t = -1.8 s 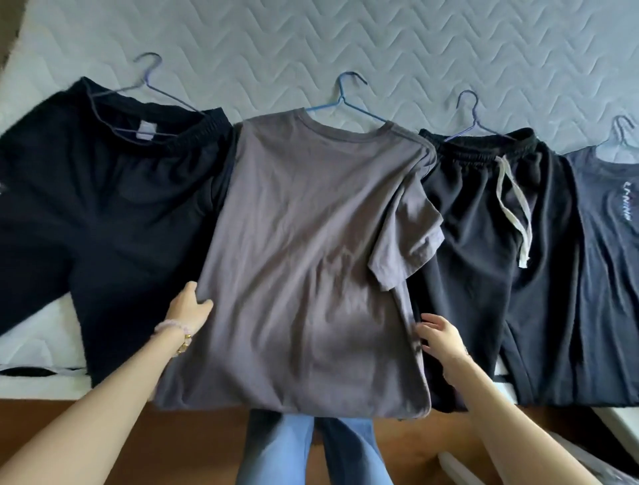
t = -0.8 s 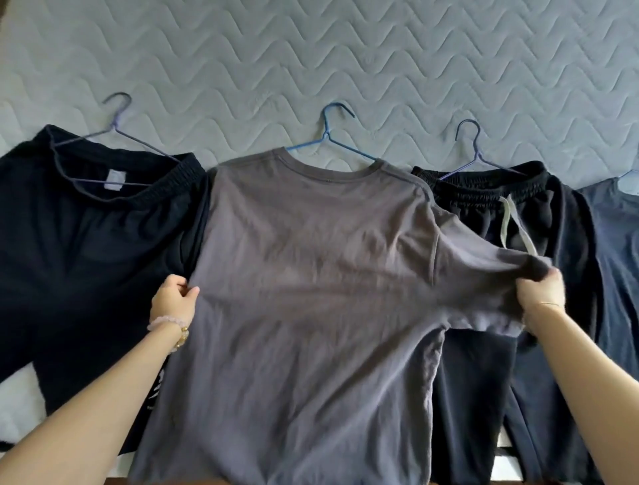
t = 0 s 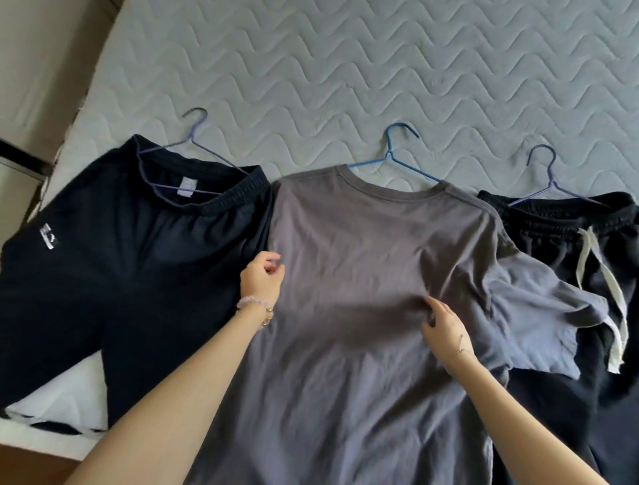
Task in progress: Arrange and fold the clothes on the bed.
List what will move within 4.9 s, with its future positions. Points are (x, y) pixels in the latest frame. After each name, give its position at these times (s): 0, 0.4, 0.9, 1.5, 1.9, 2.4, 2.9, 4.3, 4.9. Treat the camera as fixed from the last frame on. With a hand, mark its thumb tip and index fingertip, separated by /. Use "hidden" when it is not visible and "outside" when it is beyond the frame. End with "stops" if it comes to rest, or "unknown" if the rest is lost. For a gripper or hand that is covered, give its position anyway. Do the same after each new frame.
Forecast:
gray T-shirt on blue hanger: (361, 335) (362, 330) (397, 342) (395, 346) (390, 327) (382, 318) (383, 307) (339, 333) (339, 333)
left hand: (280, 265)/(278, 258) (266, 273)/(261, 274) (361, 312)/(364, 310) (305, 264)/(293, 261) (296, 249)/(293, 250) (280, 256)/(267, 243) (282, 257)/(279, 257) (293, 329)/(304, 323) (469, 477)/(472, 464)
right hand: (425, 323)/(425, 298) (432, 326)/(427, 298) (441, 324)/(440, 296) (417, 267)/(415, 245) (352, 209)/(343, 187) (340, 170)/(340, 168) (348, 157)/(348, 156) (477, 359)/(466, 348) outside

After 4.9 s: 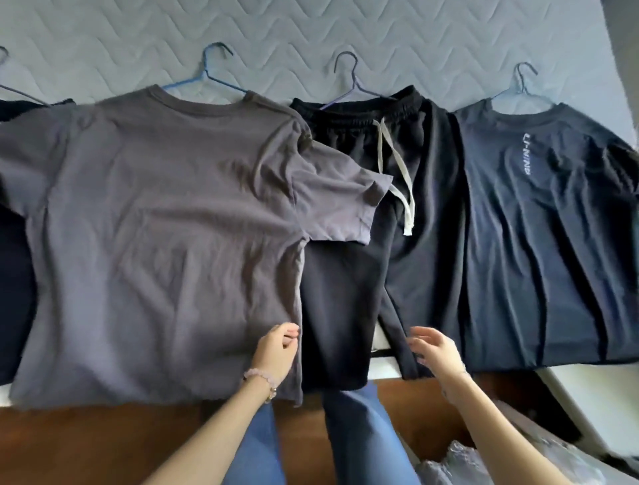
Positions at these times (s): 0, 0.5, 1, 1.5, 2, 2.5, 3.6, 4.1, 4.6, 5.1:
black pants with white drawstring: (384, 250) (384, 250) (392, 255) (385, 254) (388, 252) (380, 257) (379, 262) (380, 247) stops
left hand: (289, 337)/(296, 328) (297, 344)/(278, 324) (300, 336)/(270, 325) (297, 350)/(285, 346) (275, 360)/(275, 367) (276, 352)/(285, 362) (268, 420)/(250, 401) (292, 383)/(300, 373) (419, 351)/(386, 348) (378, 359)/(388, 370)
right hand: (408, 343)/(406, 334) (365, 343)/(360, 335) (386, 346)/(396, 350) (396, 343)/(406, 352) (388, 357)/(388, 363) (347, 383)/(344, 370) (356, 409)/(351, 396) (436, 372)/(427, 360) (488, 347)/(474, 328) (501, 341)/(483, 329)

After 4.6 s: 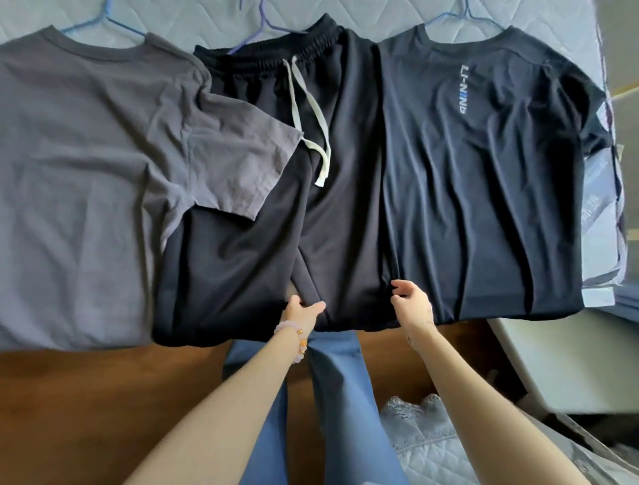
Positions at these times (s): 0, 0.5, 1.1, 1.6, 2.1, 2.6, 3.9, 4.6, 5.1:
black Li-Ning T-shirt on blue hanger: (479, 180) (479, 180) (479, 180) (470, 182) (477, 179) (473, 182) (478, 191) (484, 198) (489, 194)
left hand: (326, 304)/(303, 302) (284, 312)/(289, 321) (387, 293)/(369, 278) (382, 289)/(373, 289) (384, 288)/(378, 293) (379, 300)/(376, 305) (398, 130)/(397, 139) (400, 127)/(386, 130) (467, 150)/(465, 148)
right hand: (398, 300)/(392, 282) (413, 294)/(401, 283) (521, 299)/(533, 278) (558, 276)/(562, 280) (600, 271)/(611, 283) (594, 282)/(587, 286) outside outside (542, 150)/(542, 129)

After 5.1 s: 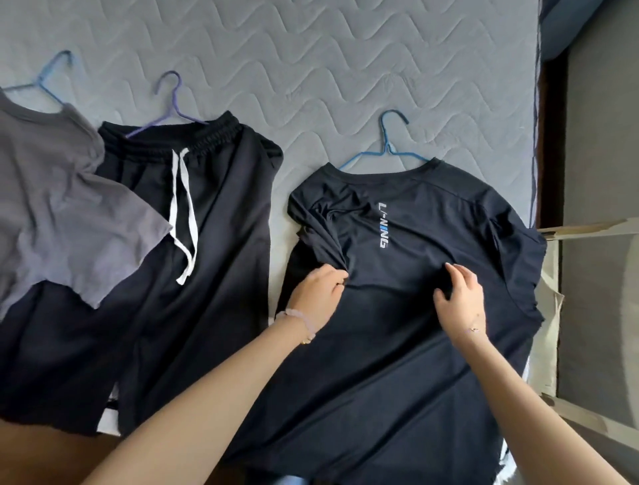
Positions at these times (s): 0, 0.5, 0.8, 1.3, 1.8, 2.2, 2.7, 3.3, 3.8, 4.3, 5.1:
black Li-Ning T-shirt on blue hanger: (389, 320) (393, 324) (379, 323) (375, 317) (361, 311) (362, 301) (379, 309) (379, 309) (378, 315) (378, 307) (366, 324)
left hand: (339, 281)/(346, 273) (299, 260)/(297, 265) (189, 233)/(191, 235) (210, 231)/(207, 233) (204, 238)/(189, 242) (180, 210)/(183, 217) (220, 236)/(227, 223) (290, 334)/(291, 304) (292, 329)/(293, 303) (292, 361)/(293, 336) (263, 344)/(270, 327)
right hand: (438, 292)/(447, 267) (441, 299)/(447, 268) (441, 298)/(448, 267) (344, 197)/(340, 174) (322, 157)/(323, 154) (308, 162)/(313, 147) (402, 205)/(391, 198) (440, 243)/(435, 232) (452, 199)/(458, 186) (455, 198)/(458, 179) (416, 230)/(415, 224)

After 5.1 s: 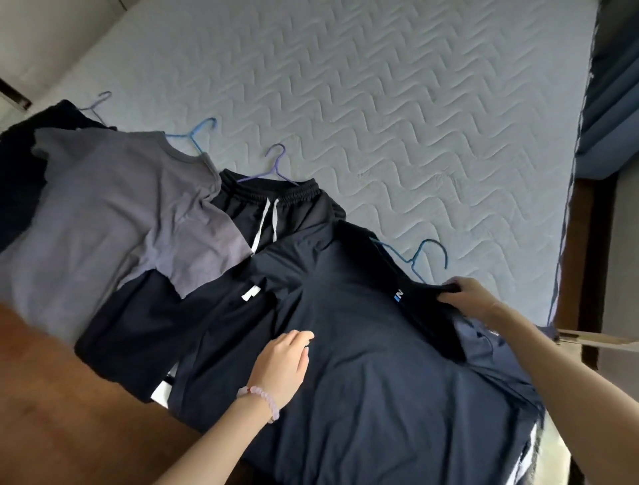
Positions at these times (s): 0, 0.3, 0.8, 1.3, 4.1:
black Li-Ning T-shirt on blue hanger: (384, 370) (377, 384) (372, 393) (371, 392) outside
left hand: (304, 356)/(312, 344) (250, 401)/(261, 388) (253, 462)/(262, 443) (223, 443)/(233, 427) outside
right hand: (441, 298)/(441, 294) (416, 348)/(405, 341) (399, 362)/(396, 338) (391, 357)/(400, 355) outside

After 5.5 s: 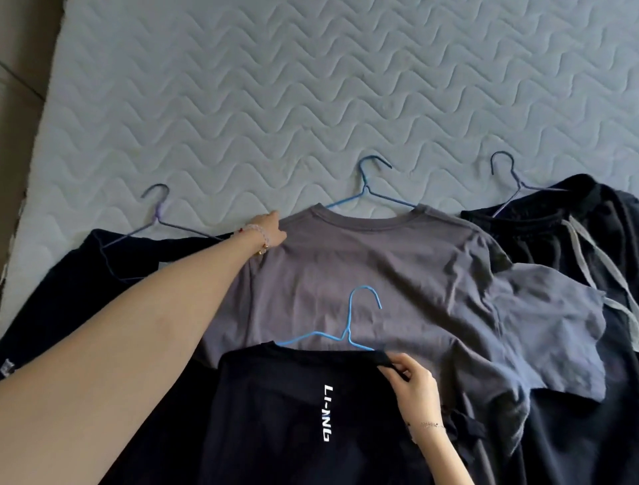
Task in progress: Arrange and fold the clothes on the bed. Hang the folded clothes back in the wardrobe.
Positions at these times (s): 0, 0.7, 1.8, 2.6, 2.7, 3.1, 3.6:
gray T-shirt on blue hanger: (374, 290) (381, 308) hidden hidden hidden hidden hidden
black Li-Ning T-shirt on blue hanger: (319, 425) (309, 431) outside hidden hidden hidden hidden
left hand: (283, 234)/(274, 219) (304, 253)/(289, 240) unknown
right hand: (378, 371)/(377, 367) (381, 407)/(383, 393) unknown

